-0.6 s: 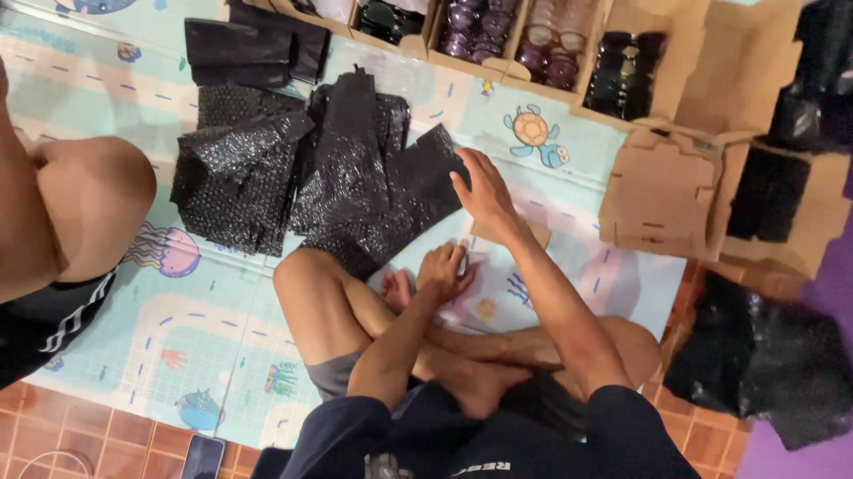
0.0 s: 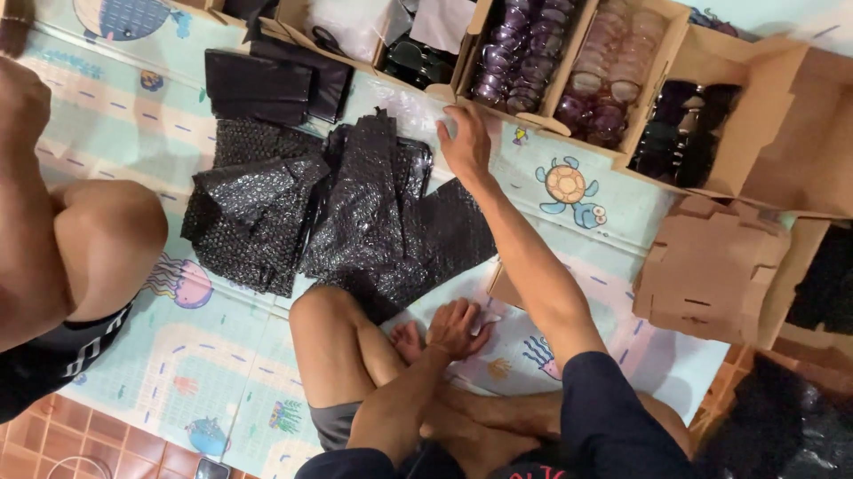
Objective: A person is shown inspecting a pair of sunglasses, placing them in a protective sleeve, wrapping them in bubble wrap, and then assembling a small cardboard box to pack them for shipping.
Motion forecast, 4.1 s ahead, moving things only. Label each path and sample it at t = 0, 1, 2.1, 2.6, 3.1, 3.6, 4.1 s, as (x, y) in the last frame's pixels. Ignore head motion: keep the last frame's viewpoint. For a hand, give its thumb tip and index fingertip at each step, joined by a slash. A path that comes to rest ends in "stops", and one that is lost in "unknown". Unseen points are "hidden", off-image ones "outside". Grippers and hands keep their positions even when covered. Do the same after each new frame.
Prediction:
sunglasses in a clear sleeve: (480, 323) (461, 315) (465, 323) (460, 309) (460, 308) hidden hidden
clear plastic sleeve: hidden (576, 374) (483, 180) hidden hidden hidden hidden
left hand: (491, 325)/(477, 311) (472, 315)/(465, 307) (471, 315)/(462, 318) (471, 307)/(459, 306) (472, 307)/(459, 306) (462, 307)/(462, 316) unknown
right hand: (438, 124)/(444, 112) (577, 368)/(564, 378) (482, 186)/(492, 194) (471, 133)/(473, 133) (470, 191)/(483, 186) (390, 249)/(409, 240) (352, 228)/(358, 226)

